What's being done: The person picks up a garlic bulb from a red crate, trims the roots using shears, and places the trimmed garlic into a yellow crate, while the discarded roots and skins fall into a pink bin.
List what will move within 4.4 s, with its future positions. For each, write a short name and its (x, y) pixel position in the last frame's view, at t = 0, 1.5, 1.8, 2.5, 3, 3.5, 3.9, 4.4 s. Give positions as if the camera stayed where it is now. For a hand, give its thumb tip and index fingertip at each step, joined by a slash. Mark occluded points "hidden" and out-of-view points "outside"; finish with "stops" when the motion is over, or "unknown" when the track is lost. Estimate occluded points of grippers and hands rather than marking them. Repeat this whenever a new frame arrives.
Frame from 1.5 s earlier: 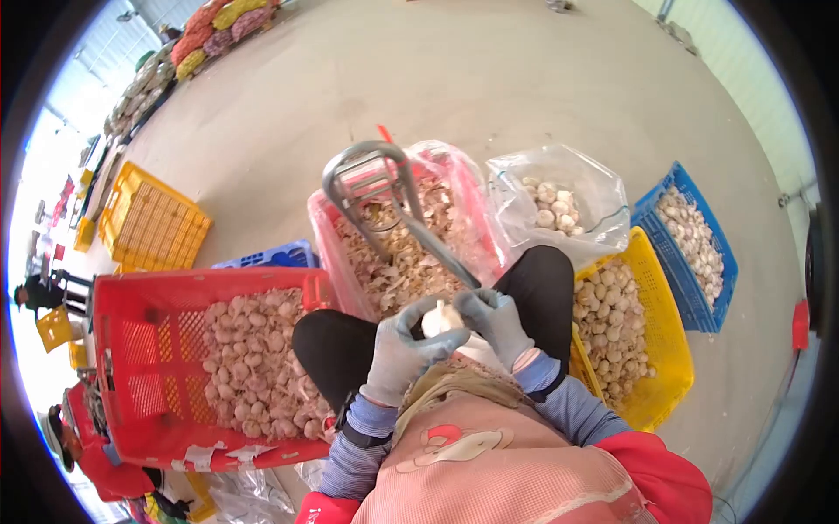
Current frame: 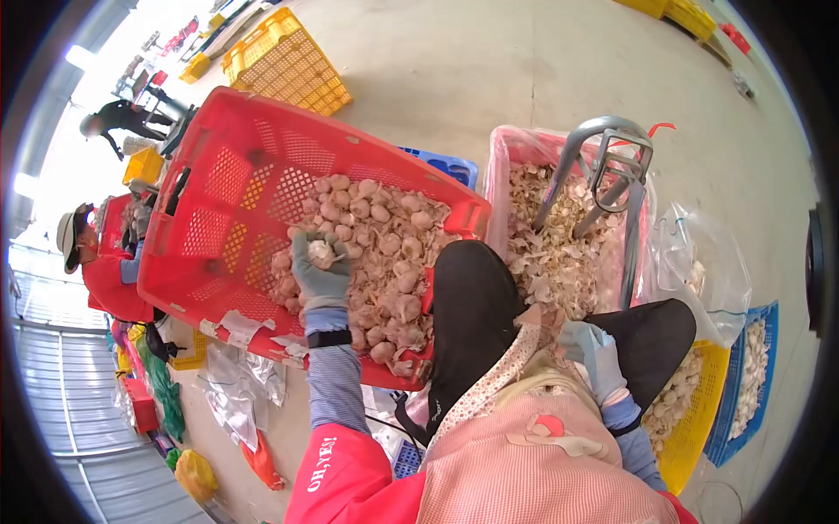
metal lever shears: (634, 199) (656, 185) (625, 199) (644, 215) (633, 192) (636, 189) (635, 198) (637, 209)
garlic bulb: (321, 253) (587, 245) (592, 226) (616, 290) (601, 231) (600, 228) (600, 240) (636, 294)
left hand: (294, 236)/(309, 231) (607, 256)/(584, 229) (612, 240)/(585, 206) (611, 302)/(610, 268) (609, 247)/(596, 216) (609, 238)/(597, 224) (606, 252)/(597, 228) (608, 306)/(601, 315)
right hand: (583, 325)/(568, 329) (676, 288)/(653, 281) (620, 276)/(626, 265) (612, 305)/(643, 258) (641, 285)/(631, 284) (645, 293)/(642, 286) (638, 275)/(651, 249) (652, 296)/(626, 300)

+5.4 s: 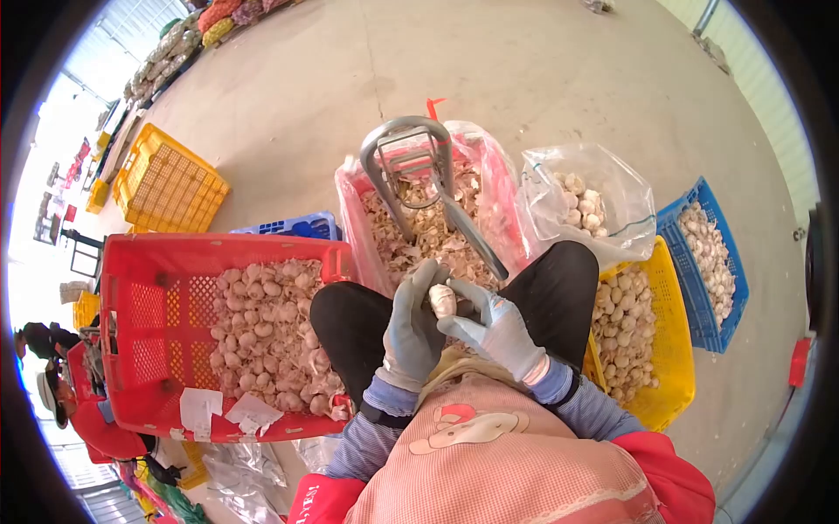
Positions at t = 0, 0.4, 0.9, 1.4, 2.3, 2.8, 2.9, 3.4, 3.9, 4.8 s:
metal lever shears: (448, 204) (448, 204) (448, 204) (448, 204) (448, 204) (448, 204) (448, 204) (432, 174) (437, 185) (446, 195)
garlic bulb: (442, 301) (544, 279) hidden hidden hidden hidden hidden hidden hidden hidden
garlic bulb: hidden hidden hidden (327, 362) (405, 303) (433, 284) (428, 277) (413, 232) (432, 259) (423, 248)
garlic bulb: hidden hidden hidden hidden hidden (432, 332) (429, 319) (426, 269) (429, 297) (426, 293)
left hand: (401, 285)/(436, 265) (369, 294)/(367, 273) (310, 351)/(304, 352) (322, 381)/(312, 357) (414, 323)/(400, 287) (434, 303)/(439, 276) (431, 292)/(431, 261) (411, 243)/(420, 232) (436, 277)/(420, 239) (432, 263)/(415, 233)
right hand: (444, 328)/(454, 286) (540, 293)/(537, 275) (612, 269)/(616, 250) (557, 274)/(550, 262) (415, 307)/(412, 272) (447, 302)/(436, 258) (452, 280)/(449, 240) (469, 244)/(467, 234) (473, 261)/(480, 227) (463, 258)/(471, 248)

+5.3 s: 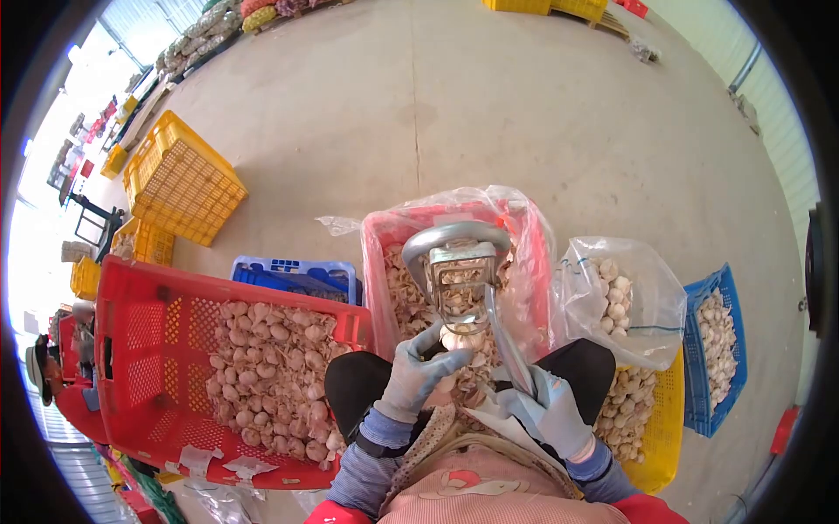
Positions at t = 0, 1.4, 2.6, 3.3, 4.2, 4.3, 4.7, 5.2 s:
metal lever shears: (490, 299) (494, 324) (489, 303) (487, 302) (489, 314) (489, 314) (489, 314) (491, 299)
garlic bulb: (461, 337) (567, 402) hidden hidden hidden hidden hidden hidden
garlic bulb: hidden (476, 437) (452, 348) (462, 334) (519, 399) (511, 414) (460, 400) (458, 340)
left hand: (465, 356)/(462, 328) (498, 427)/(496, 403) (454, 365)/(446, 327) (450, 345)/(466, 325) (478, 461)/(482, 437) (475, 439)/(472, 406) (462, 408)/(460, 372) (470, 349)/(446, 310)
right hand: (504, 394)/(505, 381) (584, 392)/(560, 411) (497, 387)/(500, 373) (502, 384)/(500, 374) (546, 380)/(498, 394) (544, 395)/(492, 416) (519, 378)/(540, 343) (512, 375)/(507, 356)

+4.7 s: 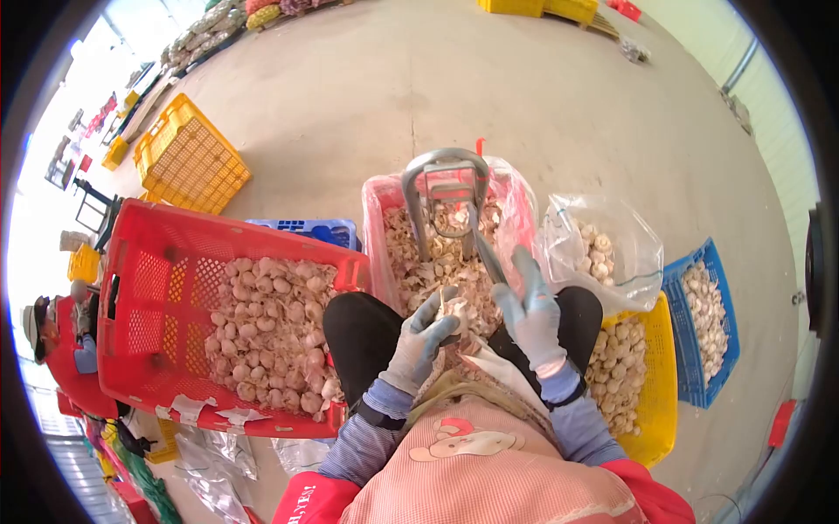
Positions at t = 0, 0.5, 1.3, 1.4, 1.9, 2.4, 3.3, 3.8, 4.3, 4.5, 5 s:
metal lever shears: (475, 233) (476, 218) (477, 229) (477, 229) (477, 229) (485, 216) (473, 224) (476, 232) (473, 219) stops
garlic bulb: (452, 314) (449, 258) (522, 295) (579, 260) hidden hidden hidden hidden hidden hidden hidden
garlic bulb: hidden hidden hidden hidden hidden (294, 304) (441, 275) (446, 311) (444, 265) (449, 257) (452, 254)
left hand: (454, 318)/(452, 291) (459, 258)/(438, 237) (442, 306)/(440, 294) (439, 314)/(424, 285) (281, 335)/(279, 327) (297, 317)/(287, 292) (458, 287)/(435, 261) (445, 326)/(442, 292) (449, 277)/(439, 252) (458, 269)/(445, 243) (466, 263)/(448, 248)
right hand: (505, 283)/(521, 251) (499, 285)/(494, 278) (530, 301)/(528, 280) (590, 266)/(589, 251) (627, 237)/(641, 221) (484, 292)/(497, 275) (494, 291)/(508, 261) (482, 315)/(484, 300) (498, 308)/(494, 306) (501, 308)/(497, 307) (504, 311)/(505, 301)

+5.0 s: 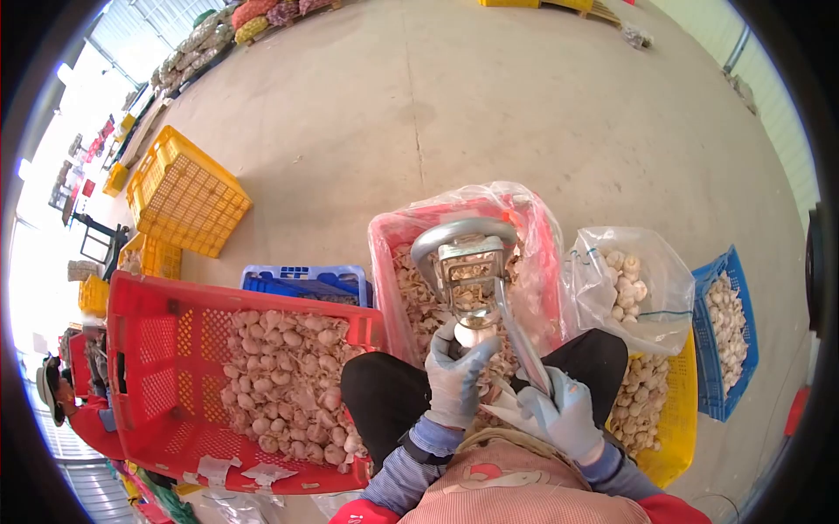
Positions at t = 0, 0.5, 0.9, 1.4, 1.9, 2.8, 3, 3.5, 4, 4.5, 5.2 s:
metal lever shears: (499, 293) (494, 303) (501, 289) (535, 271) (524, 265) (507, 332) (501, 307) (500, 292) (501, 291) (498, 292) (499, 306)
garlic bulb: (475, 331) (503, 367) hidden hidden hidden hidden hidden hidden hidden hidden hidden
garlic bulb: hidden hidden hidden hidden (285, 372) (419, 435) (440, 406) (471, 329) (471, 332) (470, 325) (497, 398)
left hand: (490, 344)/(469, 322) (510, 388)/(502, 341) (508, 372)/(508, 333) (279, 342)/(261, 334) (282, 369)/(278, 366) (422, 453)/(415, 413) (444, 430)/(430, 378) (482, 347)/(463, 307) (484, 343)/(473, 319) (485, 334)/(469, 316) (480, 411)/(473, 385)
right hand: (531, 392)/(532, 378) (506, 356)/(518, 346) (509, 350)/(520, 349) (517, 344)/(516, 338) (513, 343)/(516, 336) (537, 410)/(533, 401) (523, 399)/(526, 392) (520, 392)/(528, 381) (535, 402)/(534, 386) (510, 366)/(526, 347) (510, 387)/(497, 385)

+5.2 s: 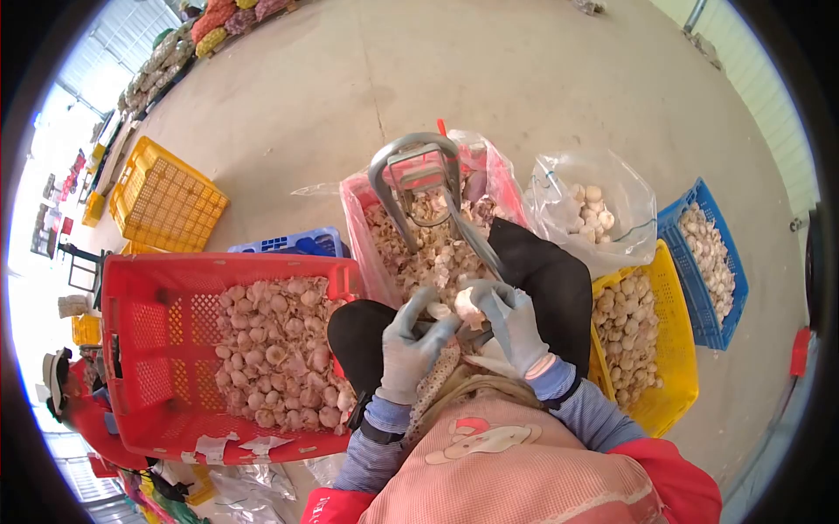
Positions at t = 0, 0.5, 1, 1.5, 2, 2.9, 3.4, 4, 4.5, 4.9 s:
metal lever shears: (455, 216) (455, 216) (455, 216) (442, 188) (454, 214) (470, 195) (484, 188) (477, 192) (458, 215) (458, 215)
garlic bulb: (471, 305) (434, 311) (440, 312) (424, 246) (471, 274) hidden hidden hidden hidden hidden
garlic bulb: hidden hidden hidden hidden hidden hidden hidden hidden (398, 325) (463, 353)
left hand: (454, 314)/(445, 295) (444, 325)/(425, 288) (431, 320)/(427, 291) (421, 255)/(418, 238) (478, 291)/(458, 256) (253, 290)/(240, 293) (222, 315)/(224, 311) (263, 312)/(237, 309) (412, 341)/(377, 305) (443, 328)/(469, 310)
right hand: (480, 289)/(469, 294) (467, 320)/(463, 308) (479, 304)/(482, 279) (492, 259)/(483, 250) (484, 285)/(493, 244) (470, 256)/(487, 224) (474, 250)/(483, 230) (468, 250)/(484, 220) (449, 326)/(459, 276) (641, 316)/(648, 294)

